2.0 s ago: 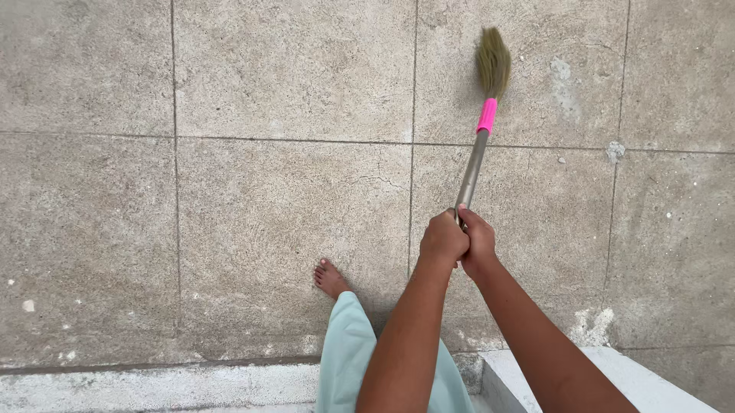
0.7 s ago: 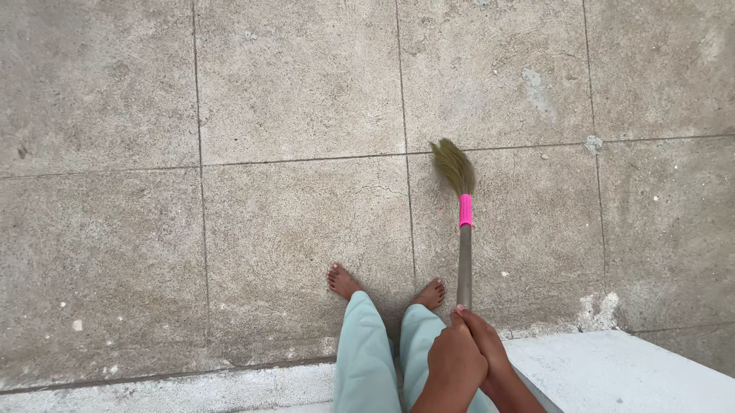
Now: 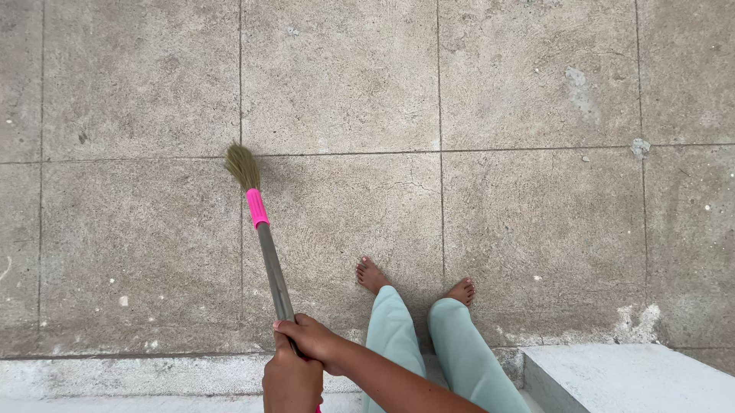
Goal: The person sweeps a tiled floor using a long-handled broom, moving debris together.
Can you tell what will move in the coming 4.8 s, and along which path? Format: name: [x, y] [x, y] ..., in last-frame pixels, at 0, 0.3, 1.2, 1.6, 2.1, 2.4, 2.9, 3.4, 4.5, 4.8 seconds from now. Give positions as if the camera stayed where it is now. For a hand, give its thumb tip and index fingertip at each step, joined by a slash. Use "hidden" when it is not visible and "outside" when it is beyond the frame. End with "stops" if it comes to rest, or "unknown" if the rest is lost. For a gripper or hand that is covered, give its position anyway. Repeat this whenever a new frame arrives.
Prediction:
grass broom with metal and pink handle: [270, 255] [350, 251] [355, 261] [510, 237] [470, 211] [339, 244] [556, 249] [331, 208] [399, 198] [297, 215]
left hand: [309, 356]/[277, 328] [365, 347]/[340, 318] [413, 371]/[377, 348] [543, 318]/[519, 303] [477, 308]/[458, 277] [384, 323]/[361, 303] [564, 321]/[544, 302] [352, 292]/[338, 270] [410, 299]/[397, 268] [342, 280]/[325, 266]
right hand: [275, 322]/[281, 335] [352, 308]/[345, 320] [366, 346]/[370, 341] [514, 289]/[507, 298] [448, 271]/[448, 276] [342, 299]/[345, 305] [551, 284]/[538, 293] [324, 266]/[331, 272] [391, 268]/[401, 266] [304, 268]/[310, 271]

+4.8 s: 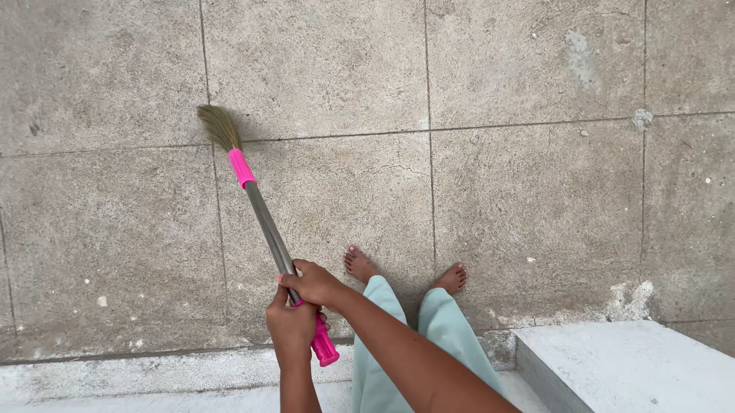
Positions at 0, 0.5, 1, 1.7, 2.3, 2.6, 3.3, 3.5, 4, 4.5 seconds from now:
grass broom with metal and pink handle: [266, 221] [450, 181] [339, 245] [560, 249] [321, 279] [454, 258] [398, 310] [357, 350] [574, 342] [348, 352]
left hand: [317, 294]/[300, 277] [456, 257]/[444, 240] [366, 347]/[346, 326] [567, 341]/[540, 320] [380, 375]/[330, 333] [500, 363]/[461, 310] outside/[384, 378] outside/[369, 391] outside/[566, 379] outside/[353, 404]
right hand: [278, 278]/[286, 279] [445, 227]/[438, 238] [337, 322]/[343, 313] [541, 304]/[529, 301] [343, 332]/[343, 337] [474, 315]/[453, 312] [383, 364]/[380, 371] [361, 376]/[361, 393] [550, 355]/[543, 367] [342, 391]/[344, 397]

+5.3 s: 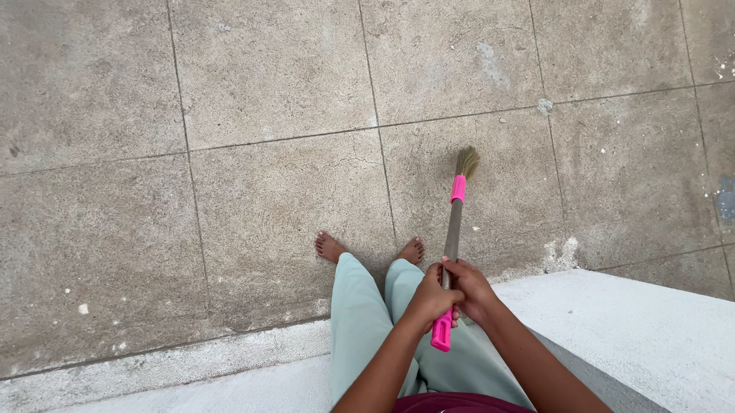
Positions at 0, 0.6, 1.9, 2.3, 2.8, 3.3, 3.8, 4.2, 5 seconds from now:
grass broom with metal and pink handle: [452, 235] [340, 230] [420, 232] [416, 225] [270, 250] [376, 217] [499, 215] [378, 210] [312, 205]
left hand: [458, 298]/[446, 268] [369, 293]/[347, 268] [442, 279]/[431, 272] [410, 280]/[408, 270] [286, 306]/[281, 294] [391, 259]/[382, 251] [476, 262]/[476, 250] [387, 254]/[385, 250] [330, 255]/[322, 242]
right hand: [444, 258]/[439, 266] [348, 270]/[347, 266] [425, 262]/[419, 268] [399, 254]/[398, 259] [267, 290]/[271, 291] [369, 248]/[369, 254] [467, 239]/[464, 244] [371, 239]/[371, 244] [319, 243]/[314, 243]

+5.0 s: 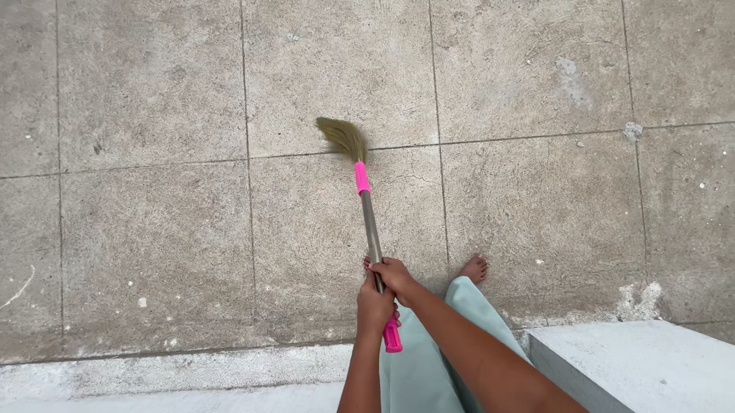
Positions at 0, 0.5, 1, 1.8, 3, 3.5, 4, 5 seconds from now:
grass broom with metal and pink handle: [371, 226] [556, 202] [418, 185] [349, 211] [501, 170] [282, 236] [455, 199] [388, 233]
left hand: [389, 286]/[380, 268] [552, 253]/[541, 238] [430, 249]/[413, 230] [376, 258]/[365, 254] [508, 238]/[483, 218] [328, 283]/[306, 272] [462, 264]/[452, 240] [419, 293]/[399, 268]
right hand: [374, 266]/[368, 264] [539, 233]/[533, 238] [413, 235]/[411, 241] [359, 250]/[359, 257] [484, 216]/[480, 220] [297, 279]/[304, 283] [450, 235]/[447, 242] [401, 275]/[396, 270]

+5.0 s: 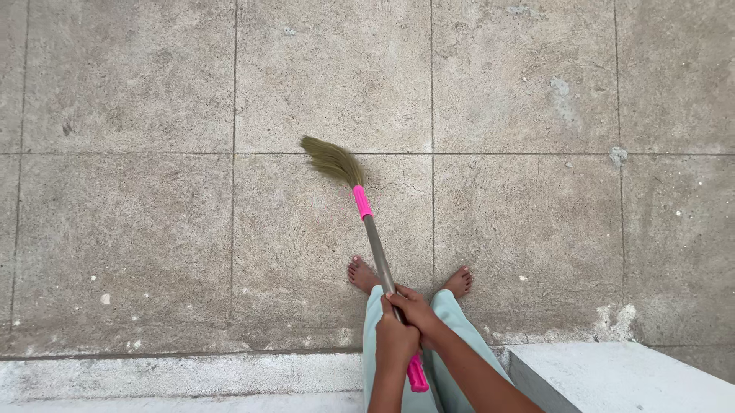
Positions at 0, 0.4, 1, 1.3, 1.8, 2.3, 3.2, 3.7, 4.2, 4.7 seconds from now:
grass broom with metal and pink handle: [378, 251] [476, 245] [232, 306] [305, 251] [498, 198] [322, 234] [439, 212] [386, 255] [531, 255] [409, 300]
left hand: [408, 317]/[388, 290] [461, 318]/[463, 293] [316, 323]/[287, 324] [364, 285]/[343, 277] [487, 259]/[483, 241] [369, 309]/[345, 288] [451, 298]/[436, 267] [429, 325]/[402, 300] [518, 339]/[508, 299] [458, 373]/[427, 342]
right hand: [389, 296]/[384, 290] [457, 276]/[455, 281] [289, 341]/[283, 323] [330, 287]/[331, 269] [478, 231]/[473, 233] [332, 294]/[339, 281] [424, 263]/[436, 244] [393, 302]/[394, 291] [504, 292]/[503, 283] [406, 347]/[399, 345]

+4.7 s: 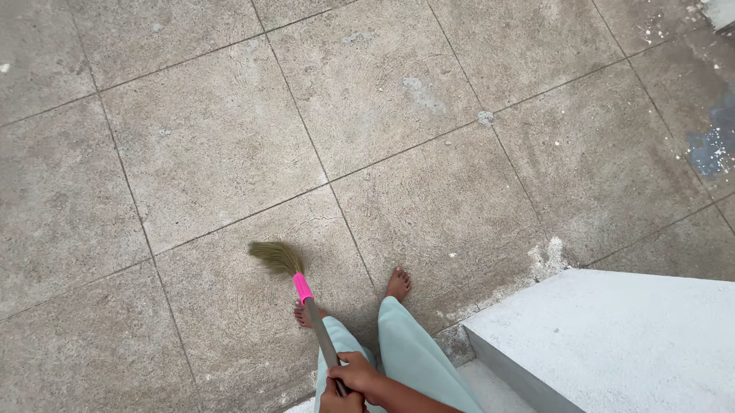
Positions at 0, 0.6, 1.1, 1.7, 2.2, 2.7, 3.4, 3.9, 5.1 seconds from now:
grass broom with metal and pink handle: [319, 327] [437, 261] [313, 303] [423, 203] [301, 252] [432, 217] [130, 229] [250, 183] [303, 93]
left hand: [374, 375]/[345, 358] [428, 335]/[426, 304] [358, 358]/[330, 345] [409, 261]/[399, 229] [333, 293]/[319, 282] [424, 268]/[422, 262] [173, 298]/[169, 300] [273, 234]/[275, 238] [285, 155]/[285, 153]
right hand: [328, 371]/[330, 370] [421, 297]/[422, 297] [326, 348]/[328, 338] [414, 249]/[414, 246] [314, 291]/[318, 291] [422, 246]/[419, 254] [183, 257]/[185, 255] [266, 223]/[277, 236] [286, 152]/[289, 163]

